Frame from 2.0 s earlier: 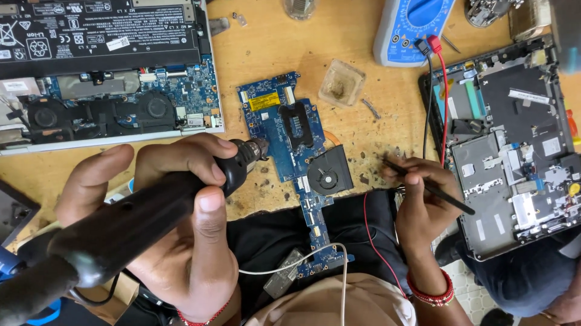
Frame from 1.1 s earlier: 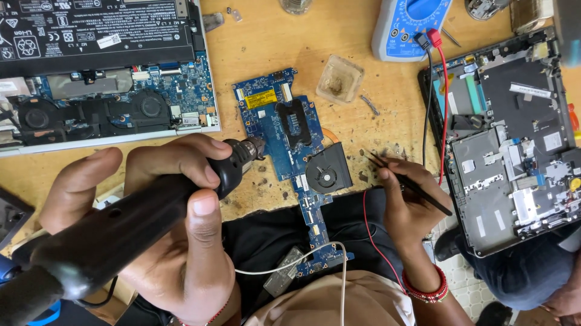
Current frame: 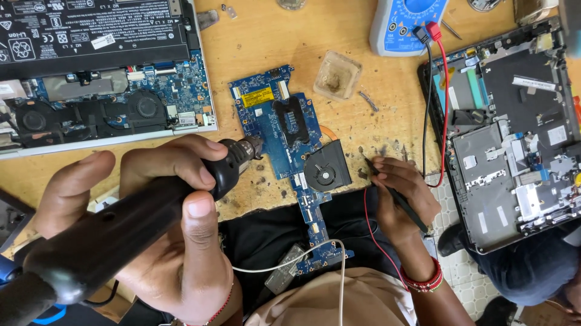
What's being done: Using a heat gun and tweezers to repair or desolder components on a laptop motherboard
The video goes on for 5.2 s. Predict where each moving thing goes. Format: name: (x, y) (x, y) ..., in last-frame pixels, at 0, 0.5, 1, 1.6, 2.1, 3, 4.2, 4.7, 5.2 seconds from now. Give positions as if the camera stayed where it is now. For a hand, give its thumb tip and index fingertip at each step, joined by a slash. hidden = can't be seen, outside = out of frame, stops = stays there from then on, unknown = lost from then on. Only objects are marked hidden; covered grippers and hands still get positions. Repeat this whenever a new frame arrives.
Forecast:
black heat gun: (143, 214) hidden hidden (146, 211) (145, 209) (153, 206) (148, 219) (148, 218) (138, 219)
black tweezers: (397, 195) (396, 195) (392, 197) (396, 197) (406, 187) (392, 196) (434, 184) (430, 192) (426, 190)
right hand: (374, 174)/(378, 179) (370, 172)/(375, 178) (373, 175)/(377, 181) (376, 177)/(383, 180) (384, 170)/(394, 171) (375, 172)/(377, 177) (425, 183)/(429, 177) (420, 193)/(424, 191) (414, 186)/(420, 184)

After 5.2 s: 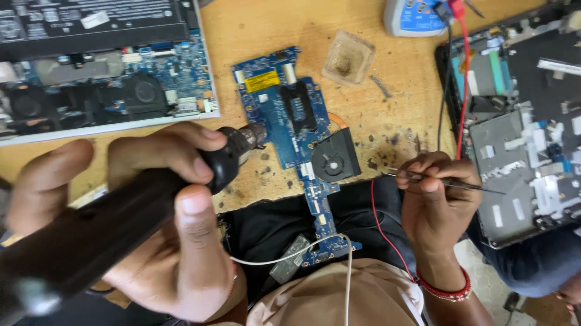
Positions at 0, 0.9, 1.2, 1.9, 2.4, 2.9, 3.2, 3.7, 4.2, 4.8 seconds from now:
black heat gun: (134, 210) (173, 152) (176, 150) (175, 144) (177, 139) (186, 138) (187, 137) (186, 143) (183, 144) (169, 147)
black tweezers: (442, 182) (341, 105) (334, 102) (323, 106) (319, 106) (321, 105) (324, 103) (322, 105) (321, 105) (315, 109)
left hand: (199, 188)/(94, 153) (227, 134)/(140, 90) (230, 134)/(147, 86) (227, 130)/(147, 84) (227, 129)/(146, 78) (231, 130)/(153, 78) (232, 128)/(152, 81) (236, 130)/(159, 83) (233, 133)/(156, 83) (225, 136)/(149, 84)
right hand: (430, 178)/(436, 176) (317, 112)/(323, 103) (313, 109)/(325, 100) (306, 112)/(316, 106) (300, 113)/(311, 105) (300, 111)/(311, 105) (301, 112)/(312, 105) (307, 116)/(313, 104) stops

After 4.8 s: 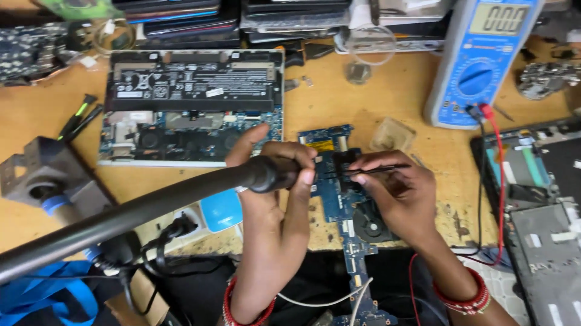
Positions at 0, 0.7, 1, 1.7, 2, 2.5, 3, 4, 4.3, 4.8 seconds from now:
black heat gun: (272, 173) (277, 174) (280, 175) (292, 176) (289, 175) (287, 175) (283, 173) (290, 172) (288, 173) (271, 189)
black tweezers: (368, 170) (372, 172) (372, 172) (380, 175) (377, 174) (375, 174) (372, 174) (381, 177) (392, 181) (351, 228)
left hand: (310, 173)/(274, 131) (313, 175)/(280, 134) (314, 176)/(281, 133) (316, 180)/(285, 133) (316, 178)/(286, 133) (318, 177)/(286, 134) (314, 175)/(283, 134) (310, 176)/(284, 131) (316, 179)/(286, 132) (301, 193)/(263, 147)
right hand: (359, 176)/(366, 169) (359, 176)/(366, 171) (359, 178)/(367, 173) (362, 177)/(369, 172) (361, 176)/(367, 173) (359, 176)/(368, 174) (358, 178)/(367, 173) (360, 178)/(368, 175) (386, 184)/(392, 179) (429, 247)/(406, 246)

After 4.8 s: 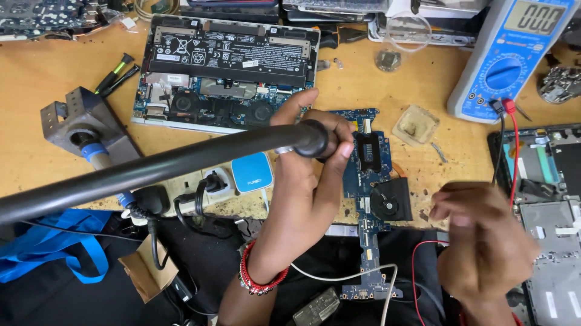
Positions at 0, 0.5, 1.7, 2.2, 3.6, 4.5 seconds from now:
black heat gun: (314, 139) (185, 186) (204, 172) (258, 143) (315, 131) (322, 133)
black tweezers: (373, 197) (330, 239) hidden (399, 190) (398, 157) (399, 157)
left hand: (342, 146)/(313, 96) (221, 180)/(135, 140) (244, 153)/(175, 119) (299, 138)/(251, 97) (349, 139)/(322, 91) (352, 139)/(327, 93)
right hand: (452, 214)/(430, 212) (298, 229)/(292, 211) (274, 201)/(283, 155) (402, 182)/(378, 163) (389, 159)/(400, 156) (388, 158)/(399, 157)

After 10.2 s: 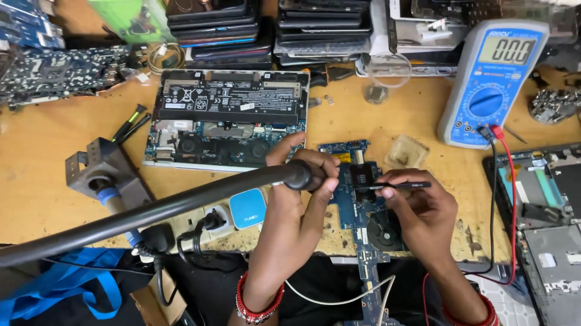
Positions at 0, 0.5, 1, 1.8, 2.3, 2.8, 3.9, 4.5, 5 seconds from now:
right hand: (388, 189)/(393, 182) (381, 184)/(386, 178) (377, 188)/(384, 184) stops

